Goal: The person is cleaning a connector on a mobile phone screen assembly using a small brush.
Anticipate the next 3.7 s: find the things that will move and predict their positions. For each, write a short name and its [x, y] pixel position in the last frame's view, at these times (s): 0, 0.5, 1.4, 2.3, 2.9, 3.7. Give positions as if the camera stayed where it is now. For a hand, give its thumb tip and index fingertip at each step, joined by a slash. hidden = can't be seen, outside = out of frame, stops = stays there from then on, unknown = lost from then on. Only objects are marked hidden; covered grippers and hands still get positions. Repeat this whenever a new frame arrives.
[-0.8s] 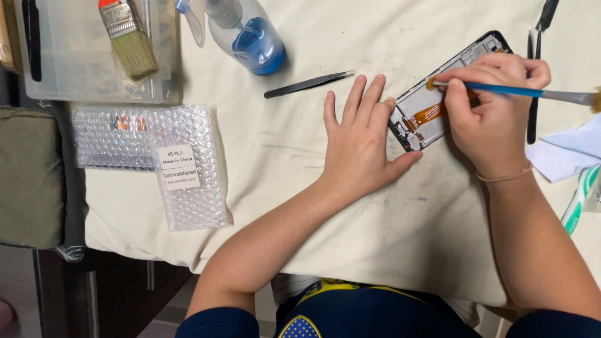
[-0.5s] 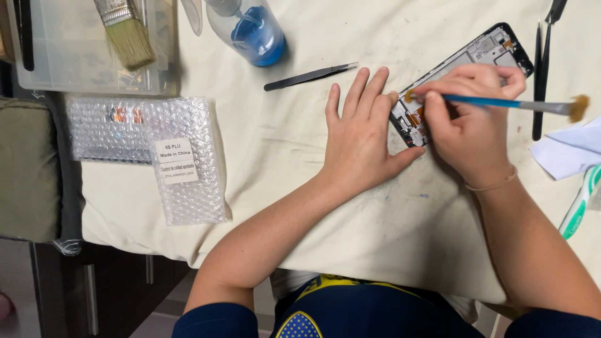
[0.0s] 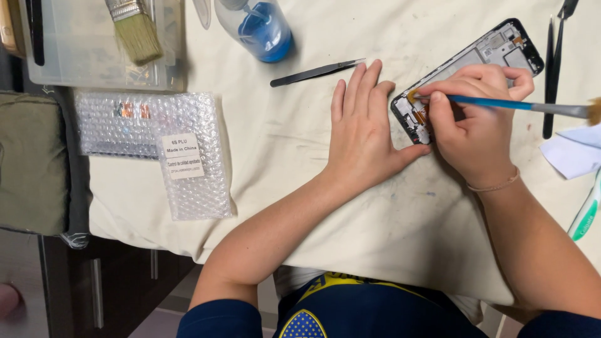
small blue-handled brush: [505, 104] [478, 120] [487, 121] [505, 149] [498, 132] [525, 150]
left hand: [428, 152]/[389, 88] [421, 144]/[392, 101] [427, 145]/[391, 101] [429, 152]/[390, 102] [431, 146]/[390, 100] [430, 143]/[399, 92]
right hand: [441, 90]/[423, 99] [420, 95]/[405, 106] [431, 116]/[421, 131] [448, 130]/[435, 145] [438, 127]/[425, 145] [477, 123]/[458, 135]

